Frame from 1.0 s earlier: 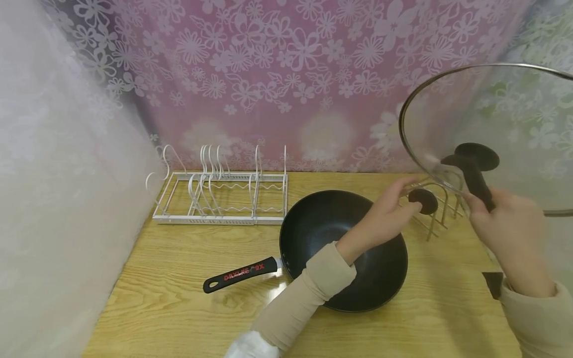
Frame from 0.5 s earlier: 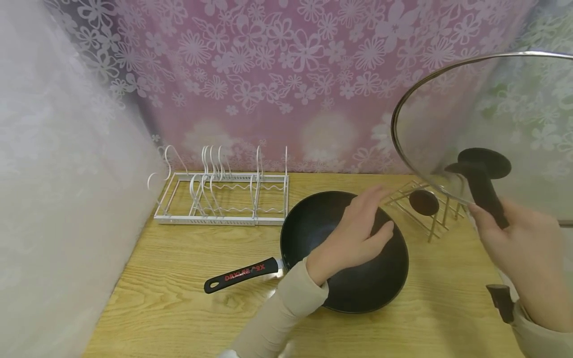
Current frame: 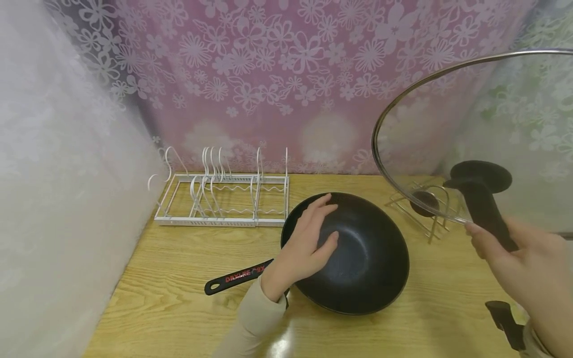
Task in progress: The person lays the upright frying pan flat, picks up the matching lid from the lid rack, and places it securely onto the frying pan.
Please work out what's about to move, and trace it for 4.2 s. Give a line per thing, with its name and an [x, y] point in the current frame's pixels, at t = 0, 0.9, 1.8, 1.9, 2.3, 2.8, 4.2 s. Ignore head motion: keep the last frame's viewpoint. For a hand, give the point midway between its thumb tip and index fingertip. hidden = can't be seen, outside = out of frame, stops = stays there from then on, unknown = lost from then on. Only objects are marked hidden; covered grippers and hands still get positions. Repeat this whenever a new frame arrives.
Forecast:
glass pan lid with black handle: [488, 149] [445, 169] [392, 205] [387, 208] [367, 224] [353, 235] [345, 244]
left hand: [343, 219] [281, 251] [272, 270] stops
right hand: [477, 227] [440, 255] [407, 271] [404, 272] [392, 273] [384, 268] [366, 249]

